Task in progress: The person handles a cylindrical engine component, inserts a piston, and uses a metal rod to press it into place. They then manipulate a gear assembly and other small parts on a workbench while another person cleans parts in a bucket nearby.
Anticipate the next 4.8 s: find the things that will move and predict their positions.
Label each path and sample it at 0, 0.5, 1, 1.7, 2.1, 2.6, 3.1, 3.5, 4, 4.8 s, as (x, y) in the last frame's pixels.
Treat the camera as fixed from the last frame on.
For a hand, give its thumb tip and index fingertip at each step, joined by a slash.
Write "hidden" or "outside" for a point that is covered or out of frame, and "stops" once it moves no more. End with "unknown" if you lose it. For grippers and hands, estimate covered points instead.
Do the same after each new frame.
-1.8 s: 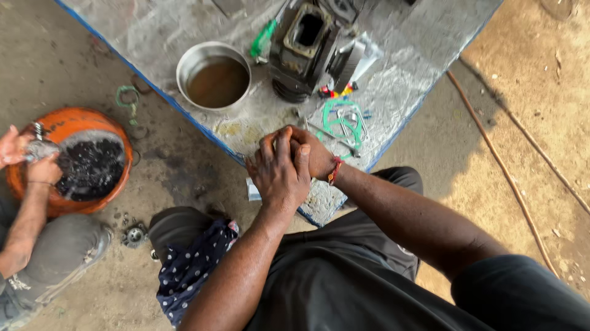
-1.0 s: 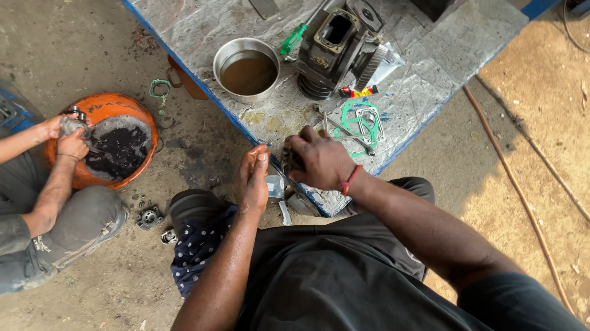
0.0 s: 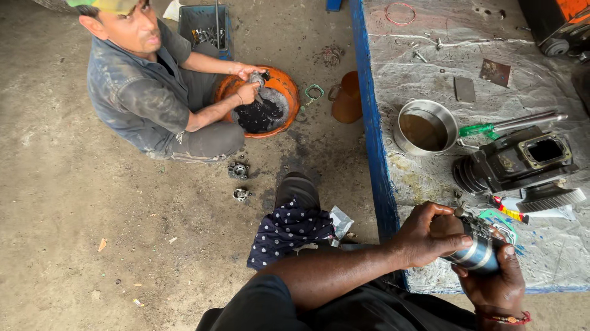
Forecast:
piston in cylindrical ring compressor sleeve: (468, 243) (467, 241) (439, 224) (440, 235) (433, 242) (428, 233) (451, 227) (496, 241) outside outside
left hand: (469, 245)/(448, 214) (463, 226)/(457, 217) (408, 188)/(436, 206) (411, 194)/(444, 207) (409, 201)/(443, 212) (402, 198)/(434, 213) (408, 195)/(429, 203) (470, 210)/(478, 211) (469, 216)/(465, 215) (416, 132)/(410, 137)
right hand: (514, 248)/(489, 234) (512, 244)/(492, 224) (507, 248)/(491, 217) (437, 272)/(475, 218) (457, 282)/(496, 216) outside (469, 269)/(493, 220) (501, 252)/(531, 231) (577, 243)/outside (580, 265)/outside

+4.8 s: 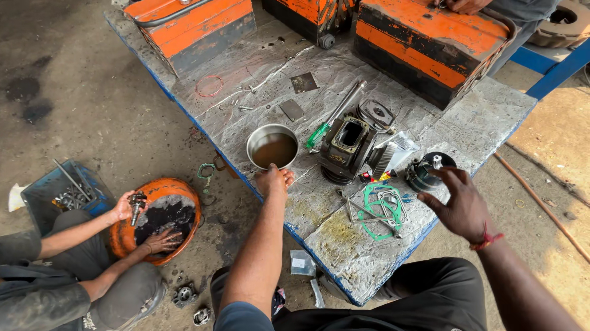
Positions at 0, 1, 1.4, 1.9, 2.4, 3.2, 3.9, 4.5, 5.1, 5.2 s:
dark compressor housing with gear: (352, 150) (353, 146) (342, 168) (323, 192) (316, 203) (319, 202) (313, 201) (292, 210) (312, 218) (311, 219)
steel bowl: (273, 149) (261, 124) stops
left hand: (275, 164)/(275, 170) (348, 116)/(343, 118) (325, 155)/(324, 139) (296, 177)/(297, 158) (333, 168)/(319, 144) (324, 157)/(322, 164) (292, 187)/(303, 166) (269, 197)/(277, 177) (272, 223)/(281, 191) (277, 225)/(285, 193)
right hand: (419, 197)/(434, 171) (380, 147)/(389, 139) (350, 181)/(377, 151) (333, 213)/(358, 183) (372, 220)/(371, 209) (345, 175)/(346, 180) (312, 236)/(340, 180) (301, 243)/(313, 178) (347, 203)/(356, 185) (342, 211)/(342, 184)

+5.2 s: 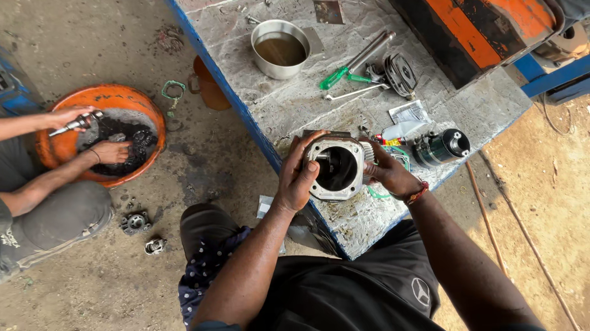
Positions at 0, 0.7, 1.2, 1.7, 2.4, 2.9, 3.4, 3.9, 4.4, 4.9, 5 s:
piston in cylindrical ring compressor sleeve: (441, 148) (441, 148) (441, 148) (441, 148) (435, 147) (436, 138) (328, 149) (318, 151) (321, 148) (332, 150) (331, 149)
dark compressor housing with gear: (335, 167) (332, 169) (329, 164) (327, 160) (325, 157) (316, 160) (315, 179) (317, 188) hidden hidden hidden
left hand: (315, 164)/(321, 133) (310, 163)/(315, 134) (306, 153)/(309, 135) (302, 155)/(309, 127) (298, 150)/(302, 125) (305, 183)/(292, 121) (326, 195)/(298, 126) (336, 192)/(288, 119) (352, 176)/(294, 124) (347, 175)/(298, 131) (347, 175)/(297, 132)
right hand: (363, 166)/(359, 141) (357, 187)/(372, 141) (361, 178)/(367, 139) (371, 173)/(382, 135) (429, 126)/(444, 117) (436, 138)/(451, 118) (329, 162)/(335, 115) (305, 177)/(321, 131) (291, 196)/(313, 130) (294, 149)/(277, 94) (253, 191)/(223, 97)

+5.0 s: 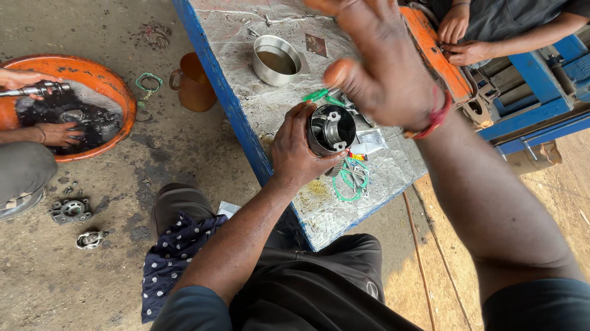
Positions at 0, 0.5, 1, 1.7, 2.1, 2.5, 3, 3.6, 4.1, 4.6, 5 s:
left hand: (340, 154)/(311, 104) (345, 153)/(318, 105) (341, 158)/(317, 99) (332, 167)/(325, 91) (341, 155)/(329, 103) (335, 162)/(332, 142) (336, 160)/(319, 122) (332, 154)/(327, 117) (335, 162)/(328, 138) (324, 153)/(328, 123) (327, 147)/(310, 109)
right hand: (330, 85)/(317, 20) (349, 141)/(331, 121) (338, 136)/(329, 113) (339, 130)/(332, 106) (351, 111)/(335, 54) (287, 145)/(268, 83) (294, 120)/(282, 65) (273, 145)/(255, 85) (278, 128)/(274, 61) (293, 141)/(274, 88) (295, 146)/(283, 102)

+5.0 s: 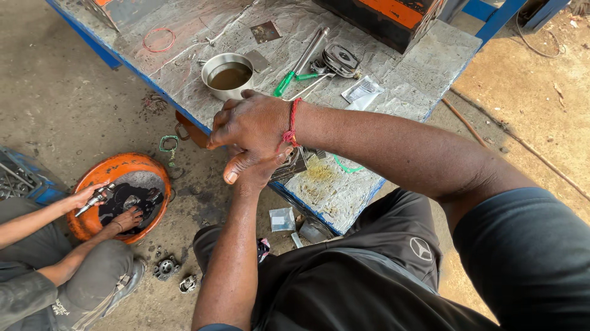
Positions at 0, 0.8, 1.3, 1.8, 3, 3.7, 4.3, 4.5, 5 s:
piston in cylindrical ring compressor sleeve: hidden hidden hidden (264, 135) (251, 130) (265, 136) (259, 131) stops
shiny metal rod: (311, 51) (311, 51) (311, 51) (311, 51) (311, 51) (312, 52) (315, 7) (296, 25) (258, 111)
left hand: (287, 150)/(255, 123) (292, 154)/(279, 130) (299, 160)/(286, 141) (295, 154)/(249, 117) (279, 146)/(241, 116) (292, 151)/(248, 112) (289, 149)/(239, 115) (288, 143)/(244, 112) (283, 143)/(241, 113)
right hand: (232, 183)/(210, 145) (211, 178)/(172, 128) (193, 201)/(129, 128) (257, 108)/(231, 70) (321, 73)/(323, 68) (305, 79)/(304, 81) (287, 35)/(280, 23) (301, 24)/(297, 11) (290, 115)/(285, 98)

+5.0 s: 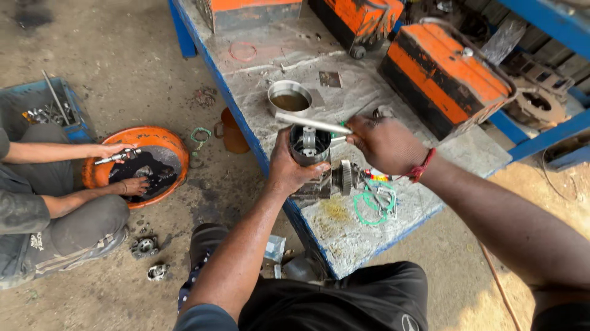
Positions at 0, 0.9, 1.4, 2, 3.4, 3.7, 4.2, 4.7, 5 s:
piston in cylindrical ring compressor sleeve: (310, 143) (311, 143) (311, 143) (311, 141) (314, 144) (308, 139) (294, 134) (298, 132) (294, 130)
shiny metal rod: (323, 126) (316, 127) (310, 139) (312, 133) (353, 117) (355, 141) (354, 176) hidden hidden
left hand: (326, 164)/(300, 126) (328, 164)/(301, 126) (329, 164)/(301, 127) (331, 166)/(301, 128) (330, 165)/(308, 131) (324, 159)/(304, 128) (292, 134)/(276, 119) (287, 126)/(280, 118) (275, 122)/(288, 120)
right hand: (346, 139)/(346, 125) (342, 146)/(343, 131) (342, 149)/(340, 136) (342, 146)/(341, 132) (364, 144)/(360, 149) (361, 162)/(355, 170) (363, 195)/(362, 170) (307, 174)/(328, 128) (297, 172)/(321, 123)

